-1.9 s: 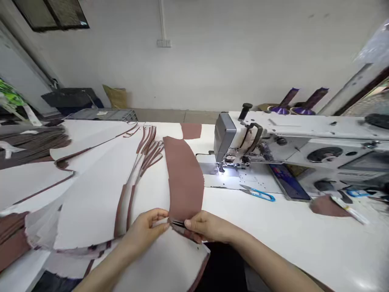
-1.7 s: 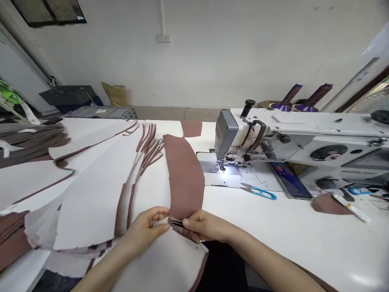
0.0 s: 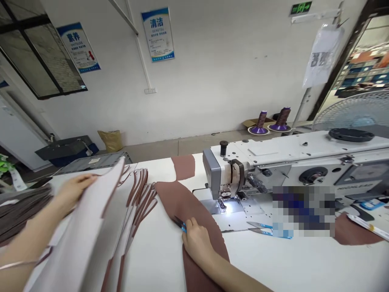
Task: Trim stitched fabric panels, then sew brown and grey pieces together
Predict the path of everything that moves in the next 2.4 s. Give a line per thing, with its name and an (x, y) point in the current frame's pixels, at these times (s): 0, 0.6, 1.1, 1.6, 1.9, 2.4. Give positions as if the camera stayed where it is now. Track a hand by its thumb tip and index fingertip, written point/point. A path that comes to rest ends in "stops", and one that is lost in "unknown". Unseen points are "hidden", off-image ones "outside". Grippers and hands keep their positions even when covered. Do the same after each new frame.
blue thread snips: (181, 225) (186, 254) outside outside outside outside
brown and grey fabric panel: (194, 227) (168, 246) outside outside outside outside
brown and grey fabric panel: (184, 166) (184, 166) (184, 166) (184, 166) (184, 166) (193, 235)
left hand: (102, 179)/(103, 180) (175, 210)/(180, 220) outside outside outside outside

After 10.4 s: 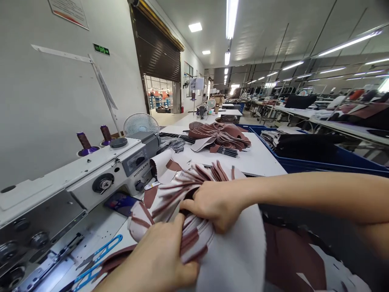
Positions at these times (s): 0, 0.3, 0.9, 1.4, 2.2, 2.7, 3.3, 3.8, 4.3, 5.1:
stack of stitched fabric panels: (194, 227) (172, 185) (191, 146) (190, 164) (183, 172) (188, 179) (187, 182) stops
curled brown and grey fabric piece: (165, 165) (165, 165) (165, 165) (165, 165) (165, 165) (165, 165) (160, 159) (161, 153) (166, 148) (173, 163)
left hand: (187, 258)/(187, 231) (183, 193)/(182, 187) (202, 148)/(200, 143) (203, 154)/(204, 153) (200, 173)/(199, 170) (198, 170)/(193, 163) (159, 168)/(155, 169) (153, 152)/(153, 153) (188, 150)/(189, 150) (180, 174)/(185, 169)
right hand: (213, 228)/(185, 213) (195, 179)/(194, 178) (209, 145)/(206, 140) (204, 185)/(221, 170) unknown

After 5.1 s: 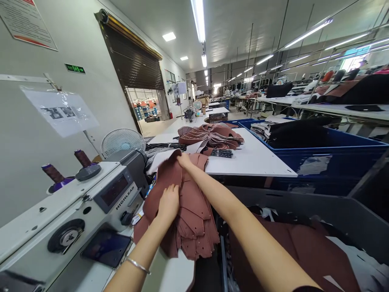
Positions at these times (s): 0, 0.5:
left hand: (172, 195)/(177, 187) (161, 165)/(165, 164)
right hand: (168, 160)/(170, 158) (173, 175)/(175, 175)

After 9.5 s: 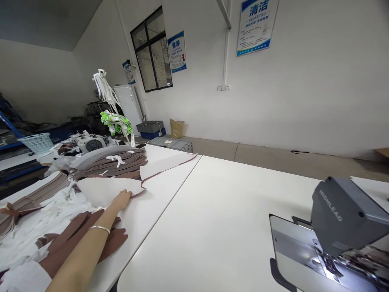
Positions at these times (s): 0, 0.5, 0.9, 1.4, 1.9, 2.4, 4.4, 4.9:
blue thread snips: hidden outside (268, 276) outside outside outside (259, 248) hidden
brown and grey fabric panel: (109, 191) (199, 211) outside outside outside outside hidden (183, 204)
brown and grey fabric panel: (164, 162) (164, 162) (164, 162) (164, 162) (164, 162) (164, 162) (231, 235) (205, 251)
left hand: (132, 199)/(130, 196) (200, 224)/(214, 217) outside outside outside/(231, 266) outside/(241, 275) unknown

